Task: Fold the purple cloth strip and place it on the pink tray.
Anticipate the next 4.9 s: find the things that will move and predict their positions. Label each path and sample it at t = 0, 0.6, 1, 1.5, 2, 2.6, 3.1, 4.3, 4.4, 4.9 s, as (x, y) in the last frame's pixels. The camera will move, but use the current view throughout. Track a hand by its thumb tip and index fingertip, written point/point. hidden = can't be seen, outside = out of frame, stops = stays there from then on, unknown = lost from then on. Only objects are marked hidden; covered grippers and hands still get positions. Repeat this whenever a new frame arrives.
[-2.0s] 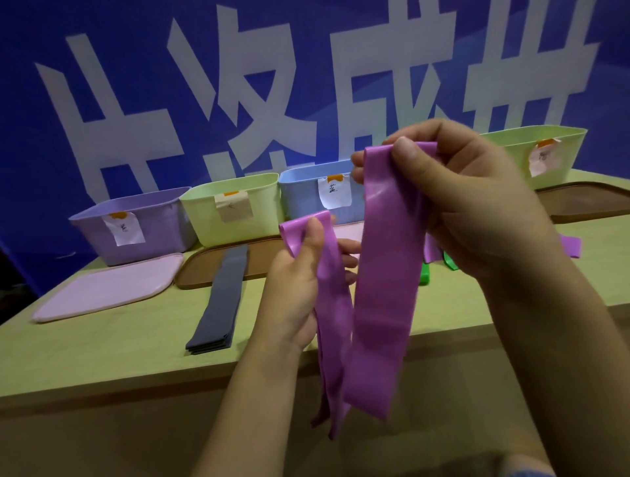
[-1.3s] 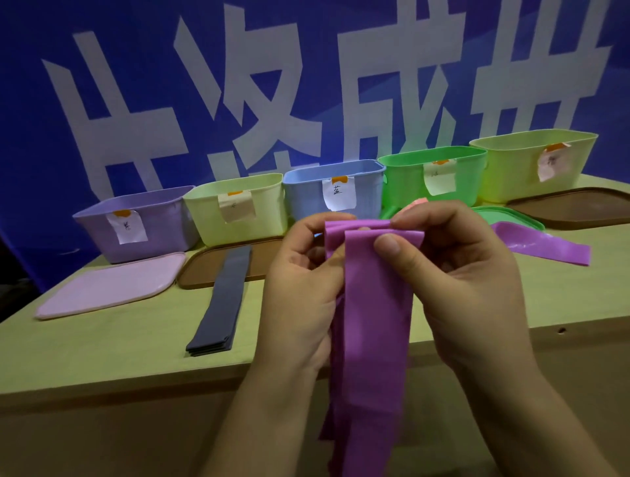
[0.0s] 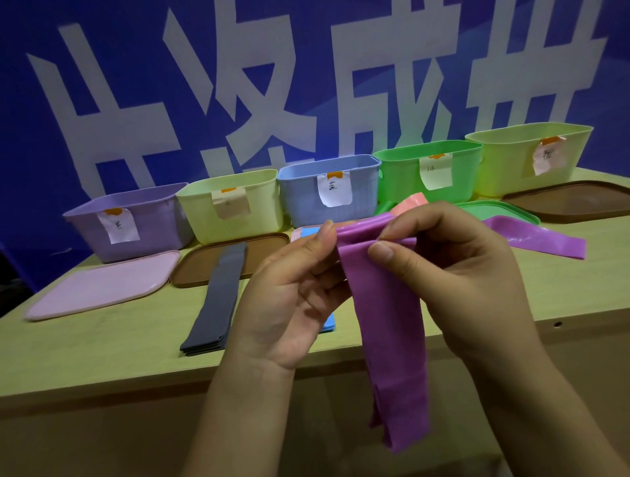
stack of purple cloth strips: (388, 325) (382, 321) (374, 334) (360, 341) (355, 350) (360, 353) (361, 352) (362, 350) (359, 351) (366, 360)
left hand: (337, 232)/(370, 233) (362, 235)/(368, 230) (353, 255)/(354, 225) (328, 248)/(353, 223) (341, 256)/(339, 236) (351, 273)/(353, 255) (342, 249)/(353, 258) (337, 271)/(356, 256) (337, 270)/(356, 257) (358, 279)/(360, 255)
right hand: (357, 255)/(383, 243) (364, 240)/(380, 234) (363, 243)/(381, 230) (366, 245)/(387, 238) (372, 251)/(353, 242) (359, 263)/(361, 264) (371, 268)/(371, 270) (362, 264)/(364, 266) stops

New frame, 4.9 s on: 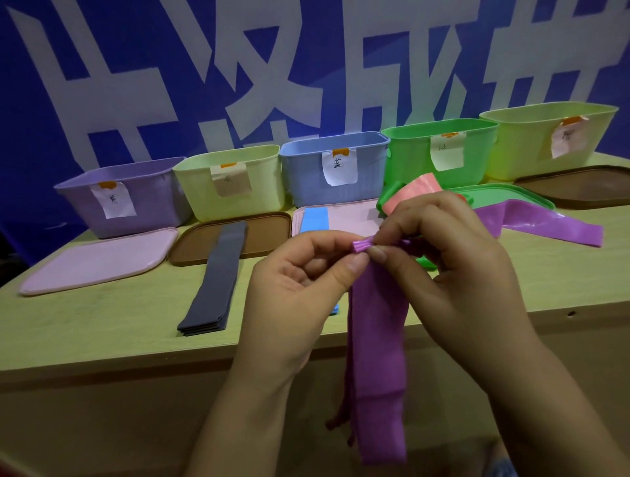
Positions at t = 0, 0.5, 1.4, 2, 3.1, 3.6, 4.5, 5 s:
stack of purple cloth strips: (377, 349) (367, 343) (360, 361) (357, 349) (334, 313) (334, 320) (303, 306) (303, 304)
left hand: (371, 261)/(374, 235) (350, 251)/(354, 233) (355, 270)/(341, 237) (384, 251)/(399, 268) (338, 206)/(363, 214) (340, 212)/(359, 223) (292, 197)/(309, 204) (289, 198)/(307, 205)
right hand: (376, 243)/(377, 243) (374, 260)/(400, 251) (367, 258)/(377, 248) (360, 218)/(367, 208) (328, 339)/(289, 358) (331, 359)/(293, 378) (322, 382)/(312, 401) (328, 383)/(328, 396)

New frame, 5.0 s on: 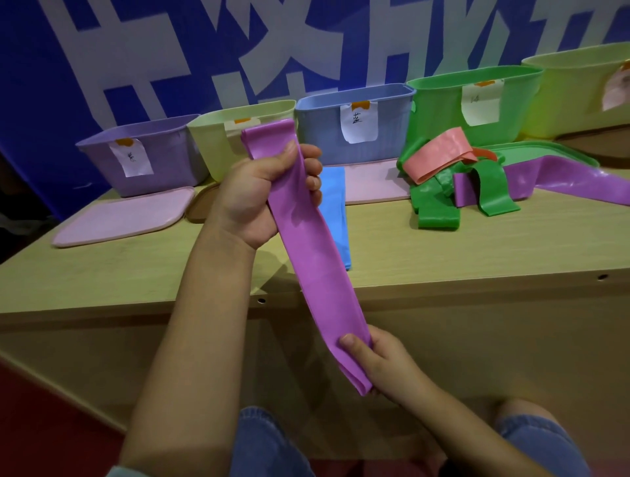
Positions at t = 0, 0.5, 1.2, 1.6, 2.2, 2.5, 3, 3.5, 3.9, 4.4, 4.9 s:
stack of purple cloth strips: (315, 258) (331, 277) (384, 267) (386, 268) (384, 270) (373, 271) (341, 222) (337, 283) (328, 283) (357, 223) (379, 280)
purple cloth strip: (551, 175) (551, 175) (551, 175) (606, 106) hidden (474, 191) (385, 267) (380, 263) (359, 302) (384, 283) hidden
left hand: (302, 146)/(320, 154) (321, 168)/(336, 178) (387, 178)/(406, 191) (391, 181)/(409, 193) (368, 165)/(390, 186) (340, 160)/(382, 180) (390, 223)/(388, 210) (322, 184)/(342, 187) (363, 207)/(363, 195) (344, 207)/(367, 200) (359, 207)/(377, 205)
right hand: (339, 335)/(338, 347) (353, 347)/(363, 355) (515, 154)/(522, 129) (534, 119)/(532, 123) (515, 43)/(511, 59) (422, 157)/(433, 172) (400, 194)/(399, 202) (392, 207)/(399, 195) (354, 222)/(359, 212) (374, 213)/(379, 206) (382, 213)/(382, 199)

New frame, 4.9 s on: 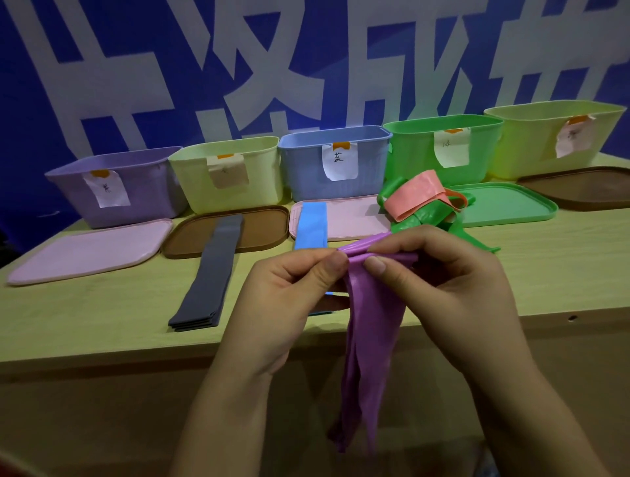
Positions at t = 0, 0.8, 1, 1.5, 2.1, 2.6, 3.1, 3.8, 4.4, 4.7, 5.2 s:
stack of purple cloth strips: (366, 334) (370, 337) (366, 332) (363, 339) (364, 368) (365, 347) (331, 309) (313, 307) (309, 297) (301, 289) (279, 293)
left hand: (345, 259)/(362, 254) (361, 273)/(372, 259) (346, 264)/(362, 245) (342, 259)/(354, 234) (356, 278)/(360, 257) (379, 271)/(388, 288) (335, 232)/(354, 239) (320, 196)/(337, 205) (322, 200)/(339, 207) (304, 183)/(319, 193) (281, 187)/(296, 194)
right hand: (367, 266)/(368, 253) (354, 265)/(376, 244) (364, 269)/(367, 256) (355, 263)/(379, 258) (354, 309)/(378, 271) (363, 232)/(359, 242) (320, 330)/(295, 353) (307, 366)/(284, 373) (303, 380)/(287, 374) (304, 388)/(294, 389) (287, 394)/(289, 411)

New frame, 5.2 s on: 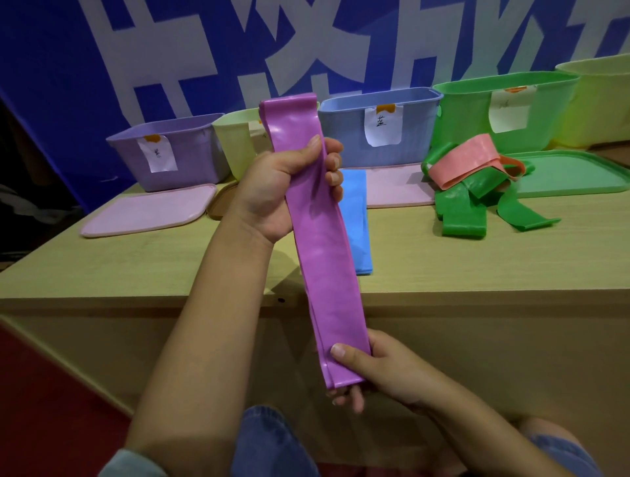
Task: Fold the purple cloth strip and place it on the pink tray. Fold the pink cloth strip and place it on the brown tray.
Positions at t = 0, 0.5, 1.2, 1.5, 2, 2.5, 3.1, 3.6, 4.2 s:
stack of purple cloth strips: (323, 244) (302, 244) (245, 262) (197, 270) (143, 217) (159, 234) (150, 236) stops
pink cloth strip: (463, 160) (463, 160) (463, 160) (463, 160) (463, 160) (463, 160) (463, 160) (463, 160) (483, 145)
left hand: (326, 143)/(341, 149) (307, 140)/(320, 151) (233, 177)/(263, 160) (162, 179)/(199, 174) (148, 237)/(145, 231) (146, 242)/(132, 226) (160, 200)/(158, 193) (360, 195)/(362, 189) (411, 189)/(417, 184)
right hand: (324, 345)/(325, 361) (311, 355)/(313, 356) (226, 210)/(237, 204) (172, 194)/(184, 195) (149, 159)/(154, 165) (167, 199)/(183, 202) (188, 187)/(207, 187) (429, 170)/(435, 166) (441, 165)/(451, 170)

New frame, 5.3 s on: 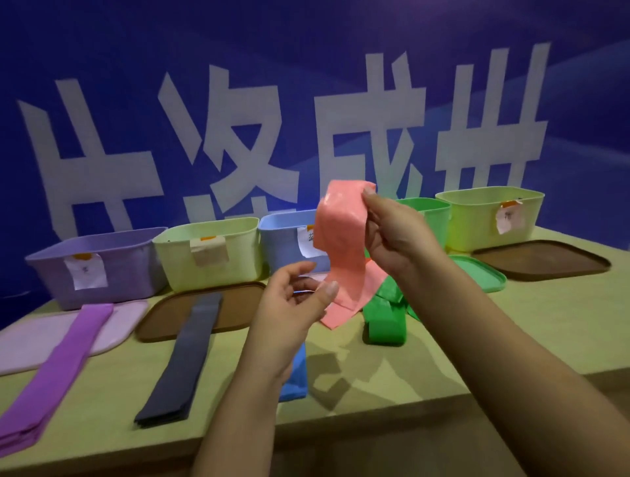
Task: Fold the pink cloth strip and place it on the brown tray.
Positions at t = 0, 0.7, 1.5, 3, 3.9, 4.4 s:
pink cloth strip: (345, 236) (368, 317) (348, 377) (315, 387) (284, 395) (295, 395)
pink cloth strip: (362, 290) (362, 290) (362, 290) (362, 290) (368, 275) (350, 243)
left hand: (334, 284)/(318, 264) (347, 278)/(365, 262) (344, 282)/(333, 289) (299, 299)/(324, 310) (283, 312)/(305, 305) (280, 297)/(303, 296)
right hand: (361, 190)/(354, 196) (385, 298)/(379, 277) (335, 318)/(322, 332) outside (331, 314)/(321, 302) (335, 223)/(334, 223)

